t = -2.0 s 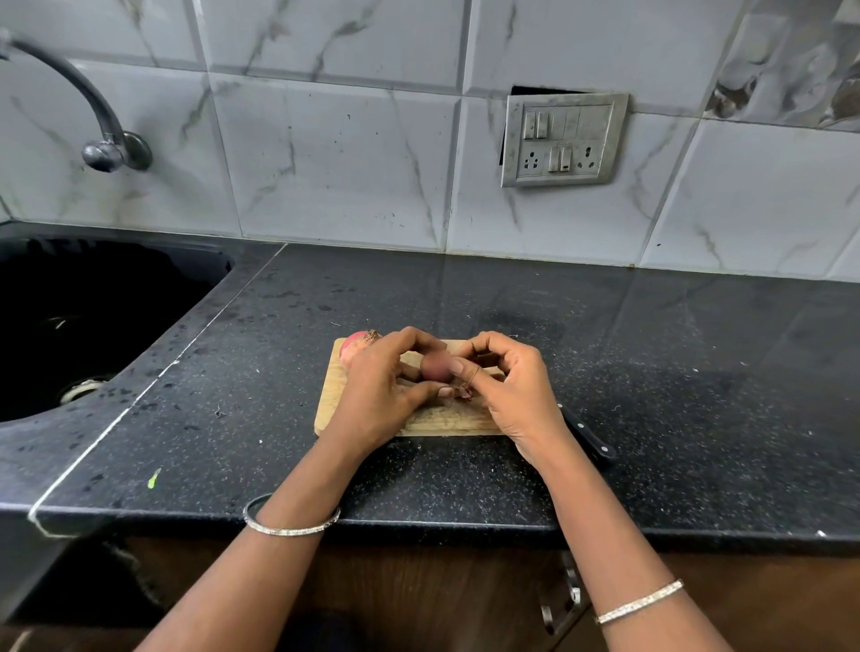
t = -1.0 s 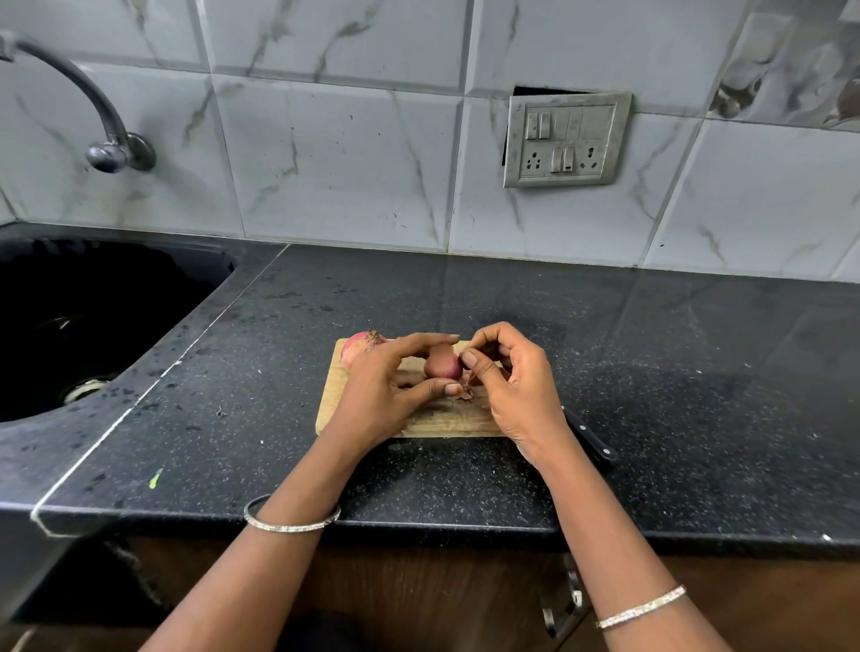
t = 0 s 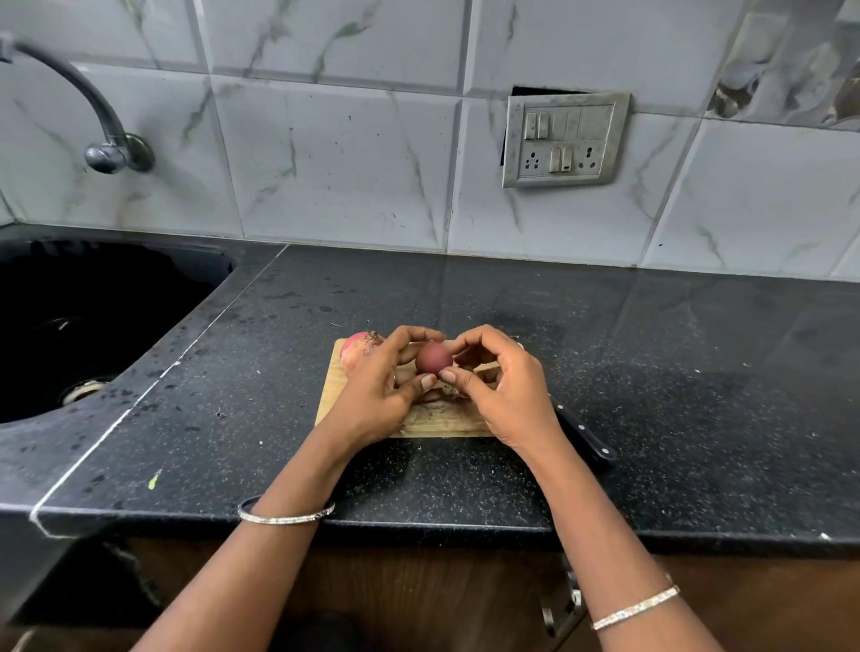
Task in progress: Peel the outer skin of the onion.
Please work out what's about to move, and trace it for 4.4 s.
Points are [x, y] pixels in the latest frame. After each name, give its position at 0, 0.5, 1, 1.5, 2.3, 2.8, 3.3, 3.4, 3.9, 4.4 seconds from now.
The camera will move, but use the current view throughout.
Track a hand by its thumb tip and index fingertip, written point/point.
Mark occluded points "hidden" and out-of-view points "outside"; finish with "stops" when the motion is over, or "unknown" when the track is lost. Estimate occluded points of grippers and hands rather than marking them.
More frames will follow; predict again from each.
left hand: [427, 379]/[436, 344] [433, 379]/[443, 343] [431, 380]/[446, 347] [433, 369]/[431, 340] [438, 375]/[442, 339] [441, 374]/[438, 343] [428, 363]/[426, 333] [427, 363]/[427, 330] [438, 364]/[438, 337] [437, 373]/[431, 340]
right hand: [444, 371]/[451, 352] [442, 372]/[450, 355] [439, 376]/[453, 374] [459, 358]/[470, 358] [449, 365]/[454, 356] [457, 362]/[459, 365] [472, 357]/[473, 355] [475, 355]/[476, 351] [436, 376]/[450, 365] [457, 367]/[458, 352]

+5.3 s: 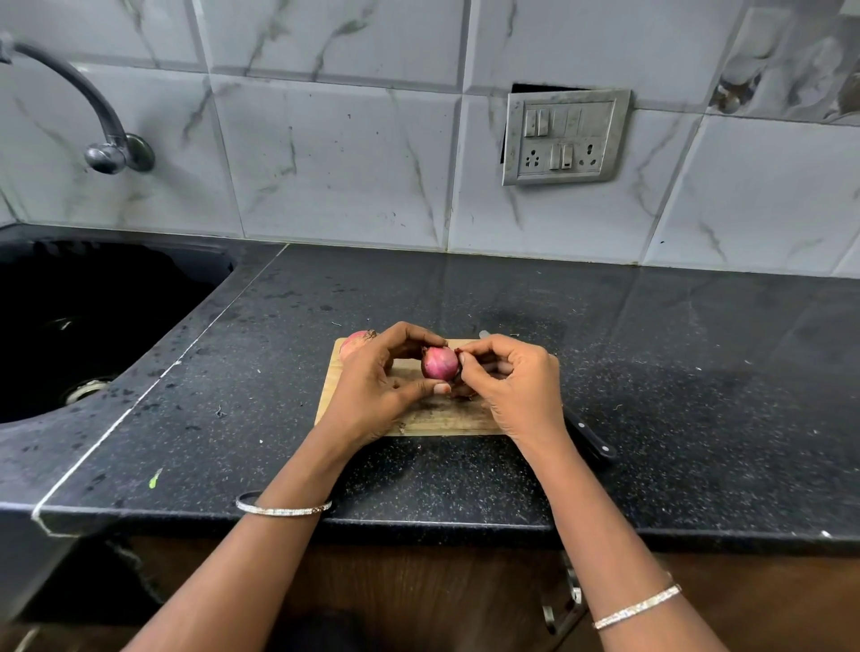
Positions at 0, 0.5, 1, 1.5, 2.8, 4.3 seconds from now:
right hand: [463, 359]/[459, 353] [473, 348]/[468, 347] [451, 359]/[455, 332] [451, 353]/[450, 343] [469, 349]/[468, 352] [461, 354]/[458, 345]

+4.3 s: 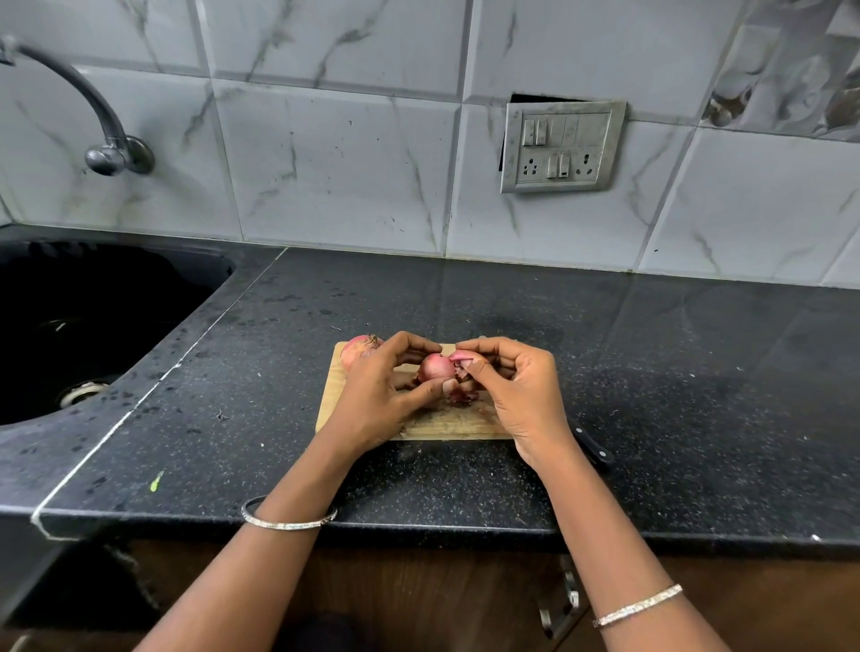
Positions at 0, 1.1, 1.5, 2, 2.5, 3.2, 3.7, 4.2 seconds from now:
left hand: [453, 383]/[437, 350] [448, 396]/[434, 360] [443, 390]/[436, 351] [447, 396]/[441, 351] [441, 395]/[426, 363] [442, 396]/[430, 366] [442, 393]/[429, 361] [450, 398]/[422, 367]
right hand: [461, 359]/[459, 350] [452, 364]/[449, 355] [453, 362]/[451, 348] [457, 366]/[445, 346] [451, 369]/[448, 350] [456, 373]/[452, 353] [461, 368]/[451, 350] [458, 367]/[458, 373]

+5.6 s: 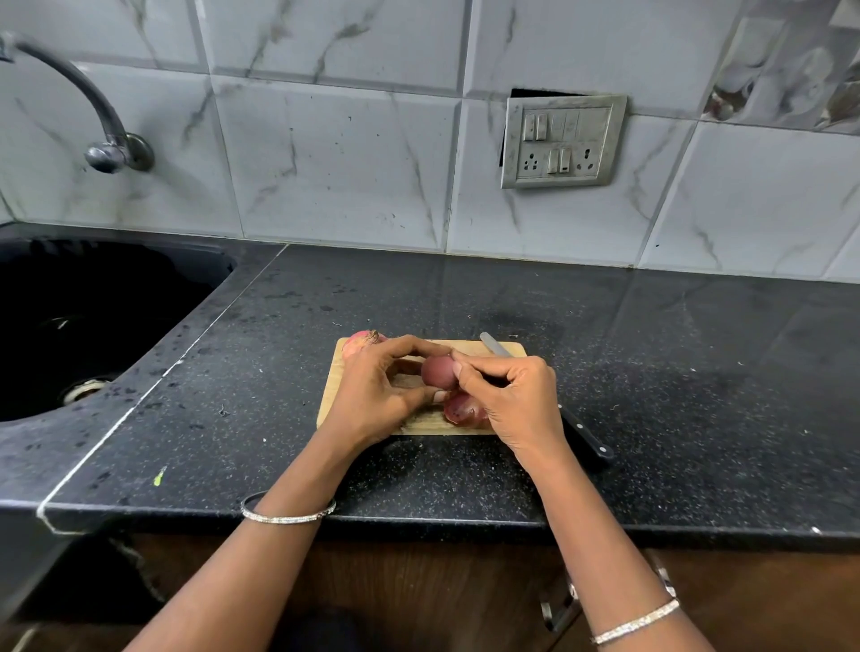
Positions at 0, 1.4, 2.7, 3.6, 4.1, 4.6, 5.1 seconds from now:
left hand: [442, 396]/[443, 355] [450, 387]/[438, 350] [447, 390]/[445, 350] [447, 386]/[439, 348] [440, 377]/[437, 341] [445, 391]/[447, 352] [448, 392]/[449, 349]
right hand: [457, 365]/[455, 352] [472, 352]/[471, 352] [462, 364]/[456, 377] [459, 358]/[456, 355] [459, 356]/[458, 343] [452, 364]/[453, 354] [463, 361]/[456, 380]

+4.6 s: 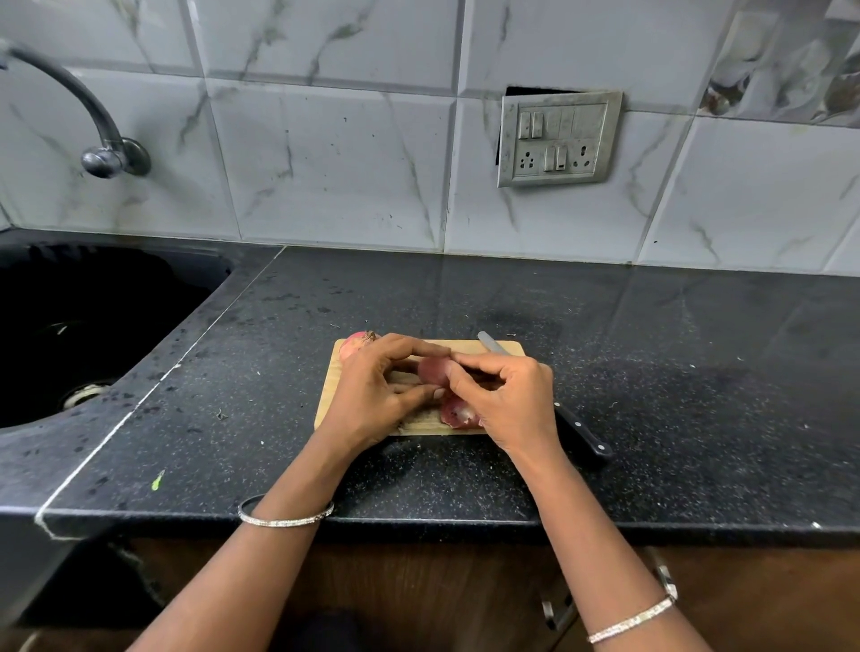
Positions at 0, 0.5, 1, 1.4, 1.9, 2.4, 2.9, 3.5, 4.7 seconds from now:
right hand: [448, 364]/[449, 354] [460, 361]/[453, 380] [453, 362]/[447, 357] [459, 359]/[452, 354] [456, 361]/[457, 365] [473, 353]/[473, 353] [458, 359]/[457, 340] [458, 360]/[450, 372] [455, 362]/[450, 355]

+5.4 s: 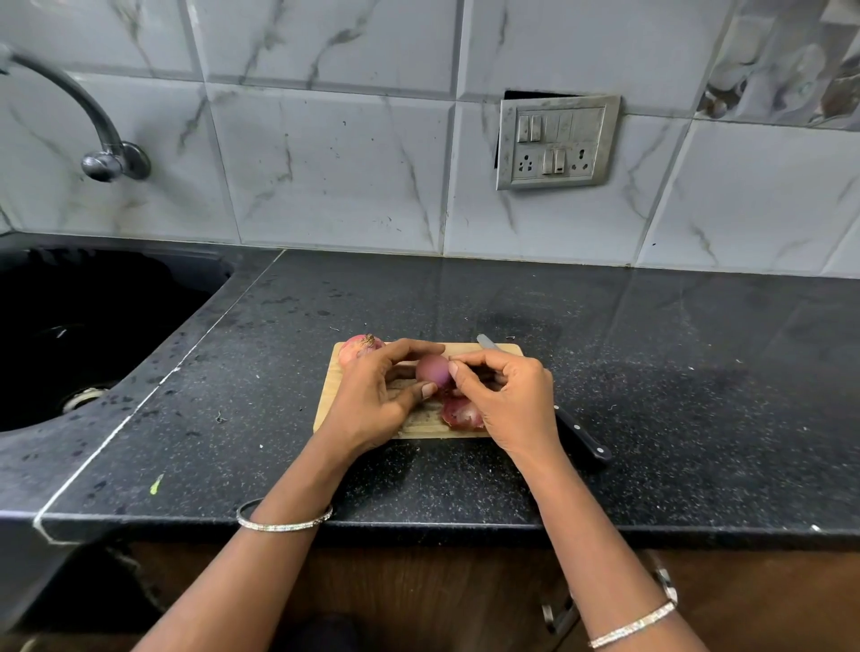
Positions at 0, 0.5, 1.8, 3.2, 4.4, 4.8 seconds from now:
left hand: [428, 387]/[440, 350] [428, 390]/[443, 353] [441, 389]/[438, 355] [449, 393]/[424, 363] [437, 391]/[442, 351] [444, 395]/[435, 350]
right hand: [451, 365]/[447, 364] [453, 367]/[447, 367] [457, 365]/[453, 369] [454, 370]/[447, 360] [484, 360]/[480, 346] [439, 369]/[443, 353]

